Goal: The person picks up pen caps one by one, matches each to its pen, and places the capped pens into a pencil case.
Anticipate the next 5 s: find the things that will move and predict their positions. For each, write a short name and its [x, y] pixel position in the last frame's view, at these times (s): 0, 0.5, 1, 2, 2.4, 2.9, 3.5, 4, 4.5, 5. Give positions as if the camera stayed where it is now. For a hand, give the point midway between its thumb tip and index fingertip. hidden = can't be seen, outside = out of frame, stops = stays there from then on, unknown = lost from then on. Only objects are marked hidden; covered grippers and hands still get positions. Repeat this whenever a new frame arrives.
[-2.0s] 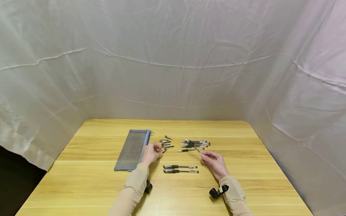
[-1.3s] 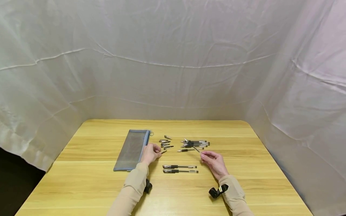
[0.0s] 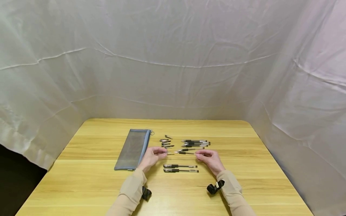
black gel pen: [188, 154] [187, 154] [187, 154] [185, 155] [185, 156] [185, 157] [183, 157] [182, 157] [182, 160] [182, 161]
left hand: [168, 153] [169, 153] [170, 153] [172, 154] [173, 155] [174, 158] [173, 157] [170, 157] [169, 161] [169, 161]
right hand: [196, 154] [196, 155] [195, 155] [194, 156] [194, 156] [194, 156] [192, 157] [195, 157] [195, 162] [195, 162]

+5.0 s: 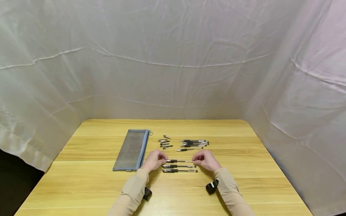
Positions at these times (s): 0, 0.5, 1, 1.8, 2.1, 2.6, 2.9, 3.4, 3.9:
black gel pen: [190, 149] [190, 149] [190, 149] [190, 150] [190, 149] [190, 150] [190, 151] [193, 149] [196, 145]
left hand: [167, 161] [168, 161] [165, 158] [166, 157] [166, 157] [165, 157] [165, 156] [164, 150] [167, 148]
right hand: [194, 162] [194, 162] [196, 157] [197, 149] [197, 149] [198, 150] [199, 152] [202, 152] [206, 150]

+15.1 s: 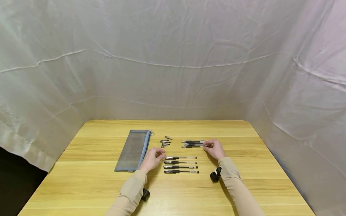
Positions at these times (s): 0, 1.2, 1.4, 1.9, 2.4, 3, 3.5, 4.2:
left hand: [166, 154] [166, 155] [166, 155] [166, 155] [165, 153] [164, 147] stops

